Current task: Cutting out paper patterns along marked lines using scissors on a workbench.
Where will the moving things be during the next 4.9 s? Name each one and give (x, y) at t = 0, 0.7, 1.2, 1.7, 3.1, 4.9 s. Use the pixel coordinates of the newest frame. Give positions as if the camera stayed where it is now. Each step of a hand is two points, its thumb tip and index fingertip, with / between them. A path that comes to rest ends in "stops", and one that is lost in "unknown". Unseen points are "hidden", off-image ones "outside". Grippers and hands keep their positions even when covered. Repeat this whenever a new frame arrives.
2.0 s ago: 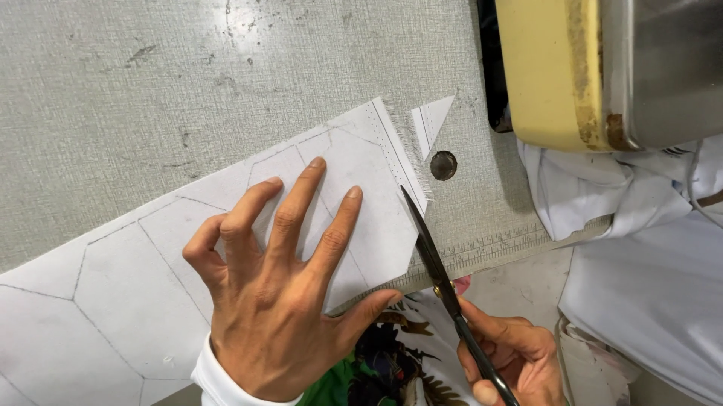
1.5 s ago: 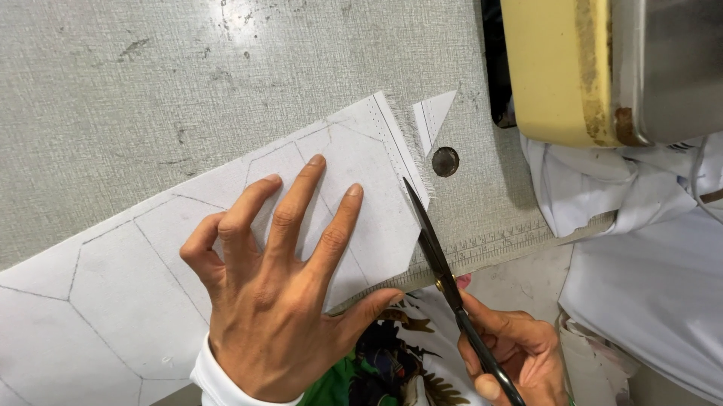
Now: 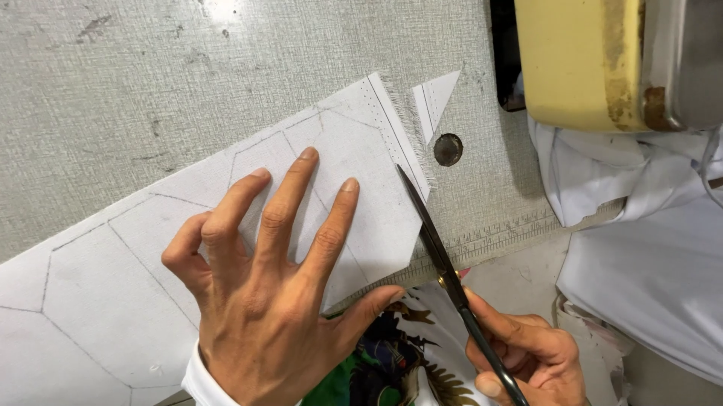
black scissors: (450, 280) (449, 278) (449, 279) (440, 262) (429, 246) hidden
long white pattern sheet with pencil lines: (167, 276) (169, 274) (174, 271) (155, 279) (153, 272) (27, 230)
left hand: (409, 286)/(352, 187) (410, 285)/(353, 187) (409, 281)/(353, 192) (411, 286)/(351, 192) (410, 281)/(350, 192) (327, 268)/(345, 211)
right hand: (475, 376)/(471, 291) (475, 378)/(472, 292) (478, 382)/(472, 294) (470, 360)/(464, 277) (452, 345)/(451, 259) unknown

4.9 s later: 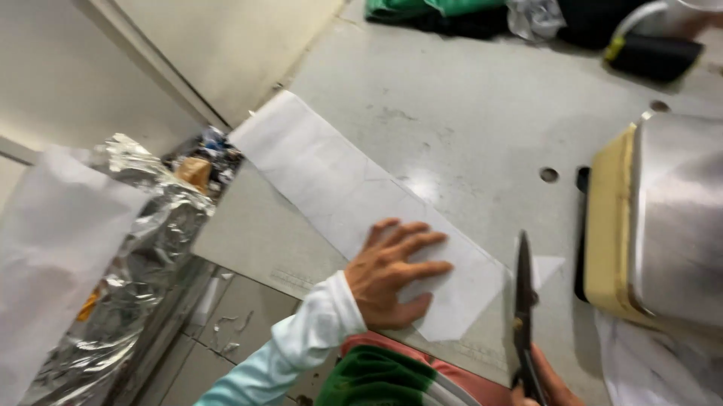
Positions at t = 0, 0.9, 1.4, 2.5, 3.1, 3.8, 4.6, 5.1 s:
black scissors: hidden outside (507, 382) (504, 371) (503, 378) (504, 377) (503, 371) (499, 364)
long white pattern sheet with pencil lines: (356, 209) (373, 216) stops

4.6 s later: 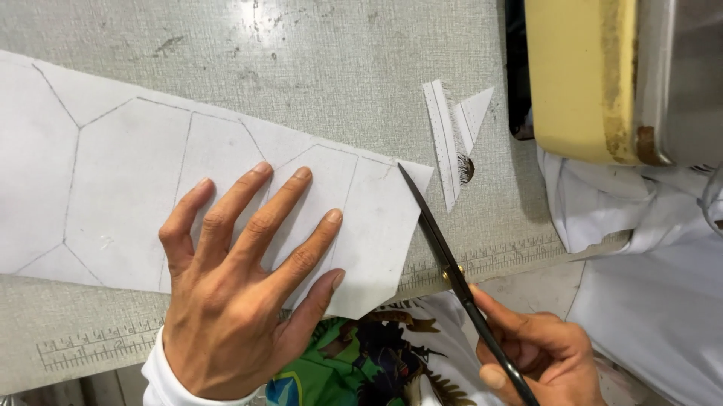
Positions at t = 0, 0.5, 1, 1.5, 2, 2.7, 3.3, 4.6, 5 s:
black scissors: (454, 274) (446, 265) (480, 289) (482, 289) (486, 285) (441, 316) (419, 308) (428, 311) (423, 304)
long white pattern sheet with pencil lines: (145, 189) (143, 198) (117, 152) (135, 152) (104, 219) (177, 257) (180, 236) (192, 227) (185, 232)
left hand: (341, 263)/(335, 221) (342, 273)/(338, 227) (298, 295)/(242, 185) (332, 282)/(270, 172) (297, 230)/(258, 186) (320, 230)/(307, 209) (308, 223)/(306, 200) stops
right hand: (478, 368)/(477, 287) (474, 358)/(470, 277) (517, 374)/(507, 293) (515, 373)/(503, 290) (515, 376)/(503, 291) (478, 405)/(457, 321) outside/(441, 319) (459, 396)/(454, 322) (444, 405)/(444, 317)

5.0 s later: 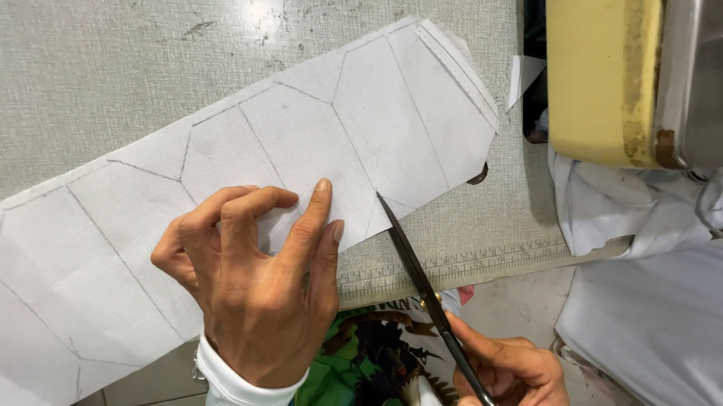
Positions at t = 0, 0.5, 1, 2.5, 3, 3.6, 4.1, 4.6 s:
black scissors: (430, 300) (428, 295) (426, 291) (417, 268) (413, 264) (407, 250) (410, 250) (404, 238)
long white pattern sheet with pencil lines: (209, 212) (204, 211) (200, 213) (203, 208) (201, 206) (194, 211) stops
right hand: (450, 399)/(450, 313) (476, 388)/(450, 311) (449, 388)/(446, 305) (439, 371)/(442, 282) (435, 368)/(445, 277) (427, 356)/(433, 268) (430, 357)/(437, 266) (429, 342)/(426, 253)

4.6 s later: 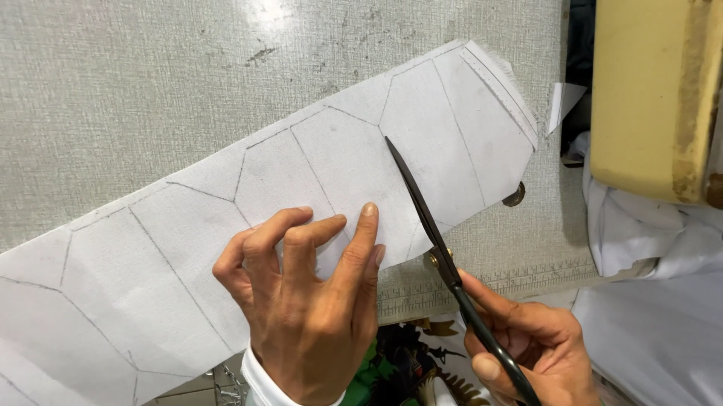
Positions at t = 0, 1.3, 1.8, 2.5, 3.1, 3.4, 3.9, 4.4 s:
black scissors: (442, 256) (441, 249) (438, 242) (426, 219) (435, 203) (525, 222) (596, 185) (591, 161)
long white pattern sheet with pencil lines: (251, 228) (251, 230) (251, 230) (216, 259) (200, 269) (157, 278) (91, 115) (150, 75)
left hand: (370, 236)/(376, 213) (364, 234)/(373, 215) (360, 236)/(372, 217) (369, 248)/(383, 220) (336, 280)/(365, 235) (306, 249)/(282, 186) outside (491, 131)/(498, 49)
right hand: (470, 361)/(461, 271) (475, 351)/(456, 263) (468, 348)/(456, 256) (458, 318)/(444, 232) (459, 304)/(454, 210) (551, 327)/(551, 227) (593, 287)/(613, 202) (586, 257)/(598, 175)

